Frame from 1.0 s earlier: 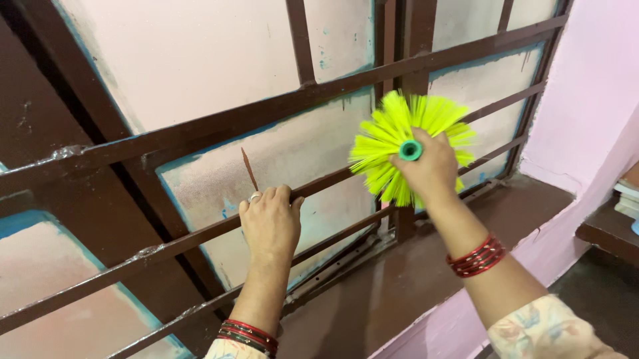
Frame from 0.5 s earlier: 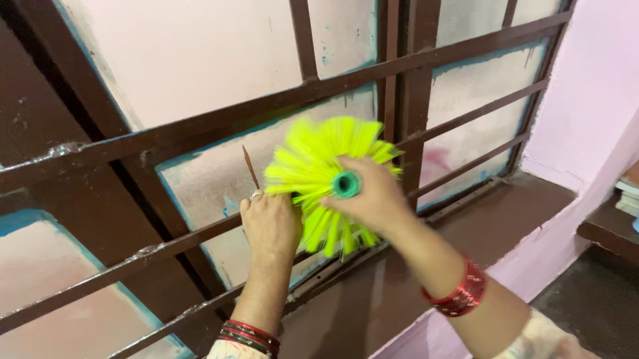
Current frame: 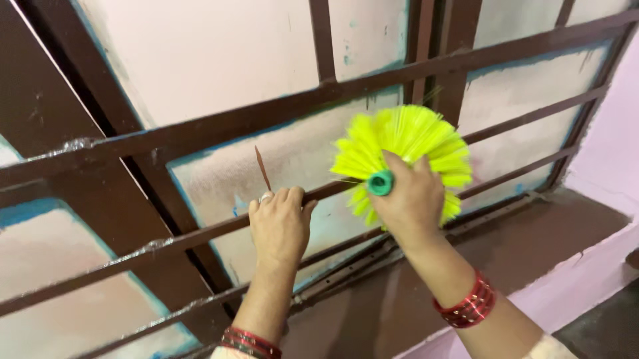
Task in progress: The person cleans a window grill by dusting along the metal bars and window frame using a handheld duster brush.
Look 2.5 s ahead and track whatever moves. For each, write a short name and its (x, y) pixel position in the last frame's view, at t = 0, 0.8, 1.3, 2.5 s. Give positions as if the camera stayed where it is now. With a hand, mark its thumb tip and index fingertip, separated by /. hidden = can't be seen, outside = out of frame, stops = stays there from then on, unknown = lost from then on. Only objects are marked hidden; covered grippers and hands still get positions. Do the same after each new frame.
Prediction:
neon yellow-green round duster brush: (393, 173) (423, 160) (402, 172) (430, 170)
left hand: (311, 203)/(295, 204) (305, 216)/(296, 198) (161, 250)/(108, 253) (172, 264)/(133, 277)
right hand: (369, 183)/(383, 151) (402, 177)/(415, 141) (377, 187)/(395, 149) (400, 182)/(425, 148)

